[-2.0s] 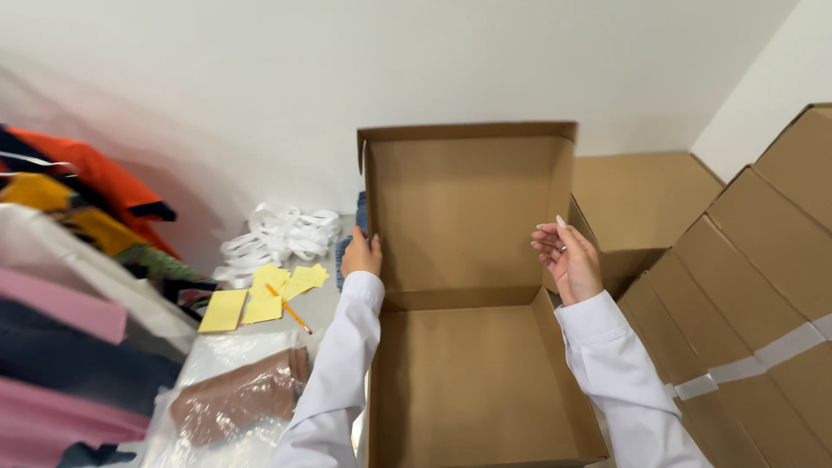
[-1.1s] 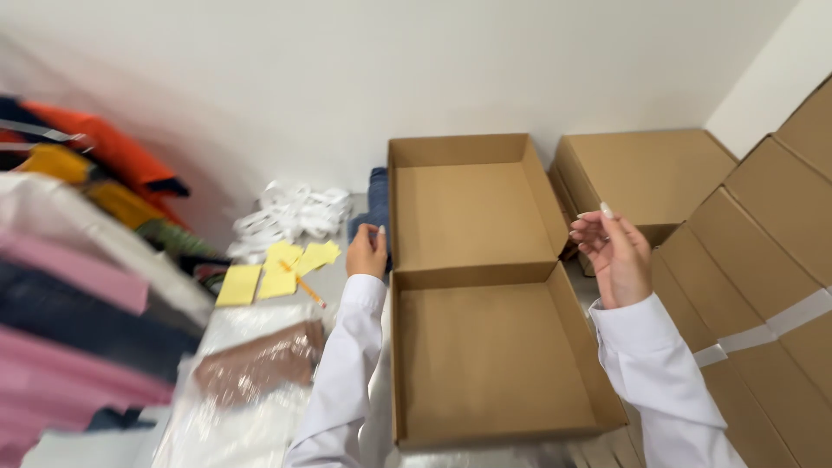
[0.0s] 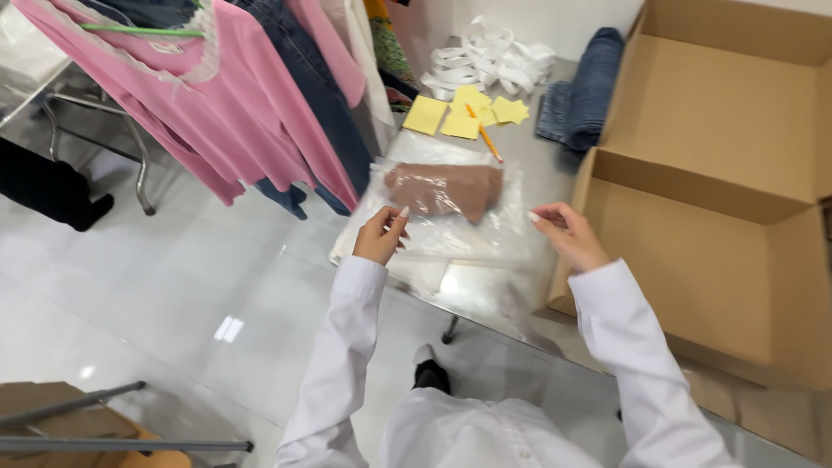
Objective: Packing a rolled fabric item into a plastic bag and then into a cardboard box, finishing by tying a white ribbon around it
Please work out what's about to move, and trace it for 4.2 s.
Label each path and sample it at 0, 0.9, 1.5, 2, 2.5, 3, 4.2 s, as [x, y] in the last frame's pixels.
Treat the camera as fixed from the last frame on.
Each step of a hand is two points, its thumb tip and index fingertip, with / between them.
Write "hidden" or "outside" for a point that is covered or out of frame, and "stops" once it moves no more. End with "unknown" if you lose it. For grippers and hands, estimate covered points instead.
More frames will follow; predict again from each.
brown cardboard box with hinged lid: [709, 195] [709, 195] [709, 195] [709, 195] [709, 195] [687, 191] [723, 264]
rolled brown fabric in clear plastic bag: [445, 203] [459, 220] [609, 229] [647, 242] [633, 252] [607, 270] [607, 270]
left hand: [408, 213]/[408, 221] [394, 187]/[389, 195] [539, 170]/[530, 179] [607, 189]/[604, 193] [609, 189]/[609, 171] [610, 98]/[596, 92] [622, 178]/[603, 147]
right hand: [531, 220]/[535, 212] [518, 200]/[520, 207] [723, 217]/[725, 226] [771, 237]/[779, 238] [776, 240]/[801, 232] [794, 230]/[801, 233] outside

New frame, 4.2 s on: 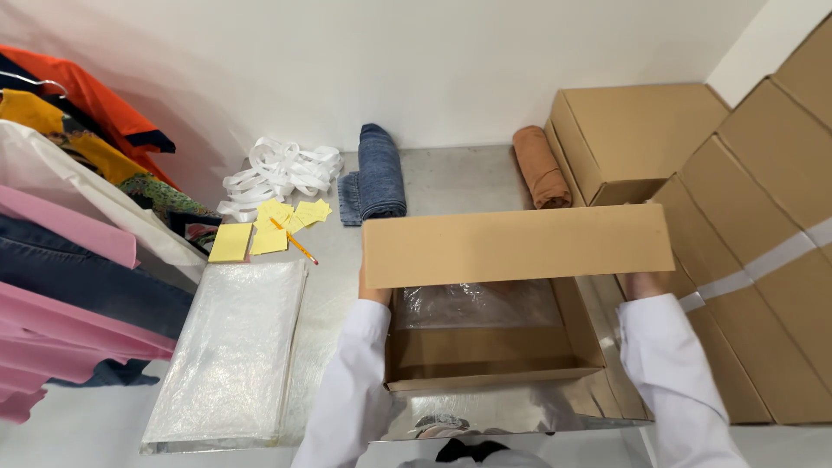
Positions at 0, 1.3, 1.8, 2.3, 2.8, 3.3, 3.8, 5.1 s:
brown cardboard box with hinged lid: [501, 292] [490, 319] [488, 319] [489, 310] [485, 293] stops
left hand: [400, 249]/[376, 228] [400, 367]/[380, 354] [400, 367]/[383, 361] [405, 373]/[370, 350] [417, 382]/[402, 346] [353, 317]/[350, 313] [292, 229]/[296, 231] [299, 149]/[311, 157]
right hand: [618, 228]/[642, 200] [596, 372]/[604, 352] [570, 371]/[590, 348] [563, 393]/[602, 339] [491, 373]/[480, 324] [395, 320]/[390, 299] [330, 226]/[331, 215] [357, 207]/[359, 210]

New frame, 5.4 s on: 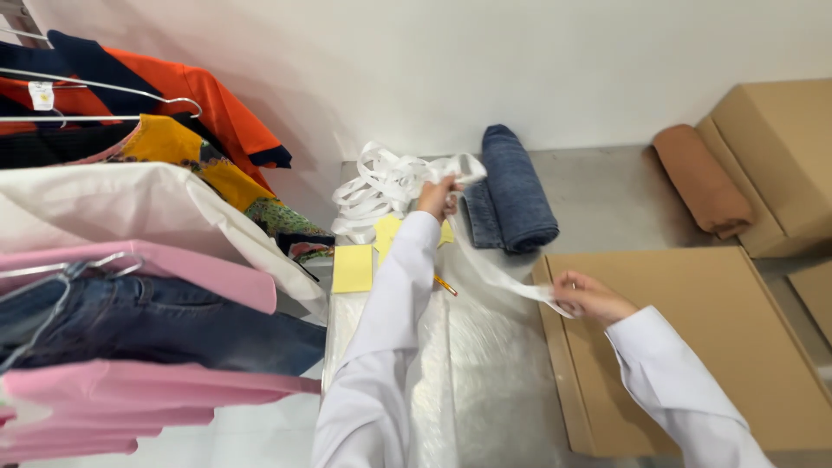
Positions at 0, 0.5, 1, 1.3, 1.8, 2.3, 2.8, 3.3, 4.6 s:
long white ribbon: [478, 260] [594, 291] [691, 362] [709, 403] [685, 427] outside outside outside outside
left hand: [457, 175]/[448, 180] [605, 322]/[607, 330] [648, 365]/[659, 357] [695, 405]/[700, 403] [683, 425]/[653, 421] outside outside outside outside
right hand: [551, 292]/[555, 293] [635, 269]/[610, 259] outside outside [716, 450]/[705, 437] outside outside outside outside

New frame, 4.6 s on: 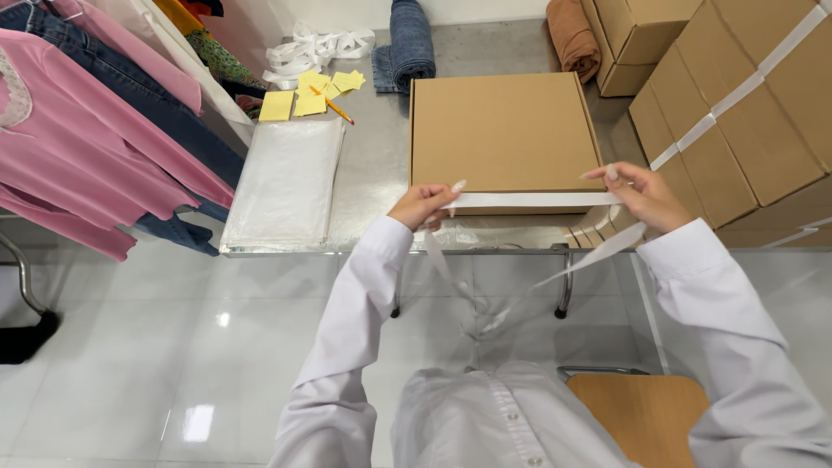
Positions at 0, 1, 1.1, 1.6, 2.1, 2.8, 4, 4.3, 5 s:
brown cardboard box with hinged lid: [503, 140] [503, 140] [503, 140] [503, 140] [503, 140] [503, 140] [488, 114] [475, 68] [461, 32]
long white ribbon: [530, 200] [495, 192] [495, 189] [495, 159] [492, 120] [489, 150] [579, 174] [393, 171] [465, 114]
left hand: [461, 188]/[446, 208] [376, 183]/[368, 205] [377, 181]/[373, 203] [382, 151]/[374, 171] [388, 114]/[380, 121] [398, 141]/[395, 150] [366, 146]/[368, 149] [370, 129]/[375, 128] [452, 100]/[456, 104]
right hand: [604, 170]/[588, 180] [606, 184]/[616, 192] [610, 181]/[617, 190] [607, 152]/[621, 162] [595, 116]/[603, 118] [580, 159]/[583, 159] [595, 163]/[590, 165] [561, 110]/[558, 117] [485, 103]/[487, 109]

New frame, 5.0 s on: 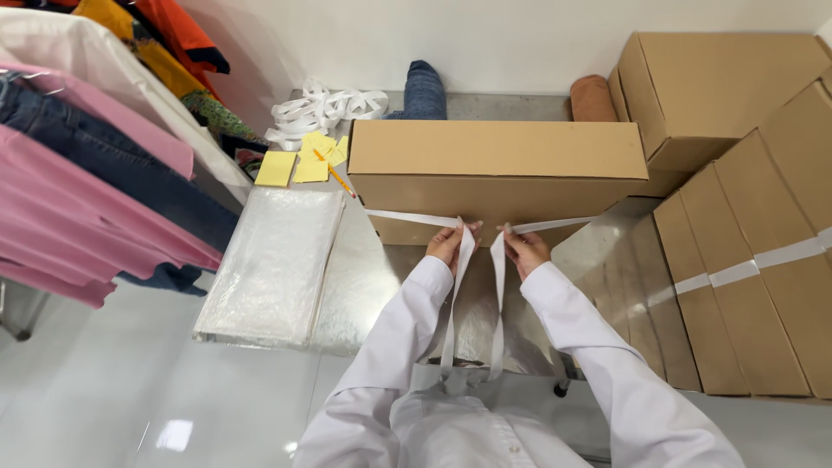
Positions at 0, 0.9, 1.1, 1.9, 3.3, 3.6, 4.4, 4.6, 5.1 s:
long white ribbon: [478, 234] [474, 231] [473, 232] [477, 227] [471, 212] [472, 209] stops
left hand: [464, 221]/[469, 223] [476, 221]/[482, 224] [475, 223]/[483, 225] [480, 214]/[483, 217] [473, 205]/[463, 214] stops
right hand: [502, 224]/[503, 226] [480, 216]/[481, 217] [475, 216]/[476, 217] [488, 207]/[489, 215] [474, 235]/[491, 209] [474, 209]/[482, 207] [478, 211]/[482, 210] [484, 211]/[483, 211] [511, 224]/[501, 218]

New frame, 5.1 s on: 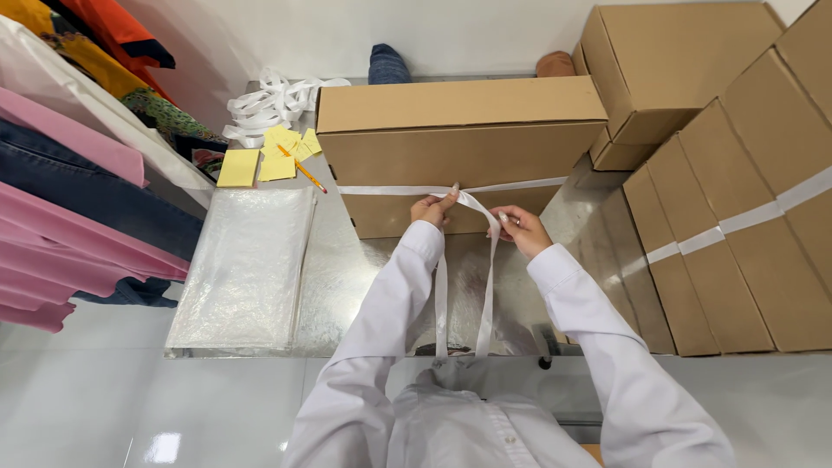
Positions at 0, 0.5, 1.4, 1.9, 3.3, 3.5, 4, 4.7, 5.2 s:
left hand: [460, 192]/[452, 202] [457, 191]/[450, 199] [461, 190]/[454, 198] [458, 189]/[451, 199] [458, 187]/[450, 198] [459, 188]/[451, 199] [464, 189]/[453, 200] [442, 217]/[450, 209] [471, 199]/[473, 196]
right hand: [500, 214]/[490, 209] [467, 211]/[466, 199] [458, 196]/[462, 196] [471, 196]/[471, 199] [463, 195]/[468, 197] [465, 194]/[472, 198] [470, 194]/[478, 199] [472, 189]/[477, 193] [478, 188]/[484, 193]

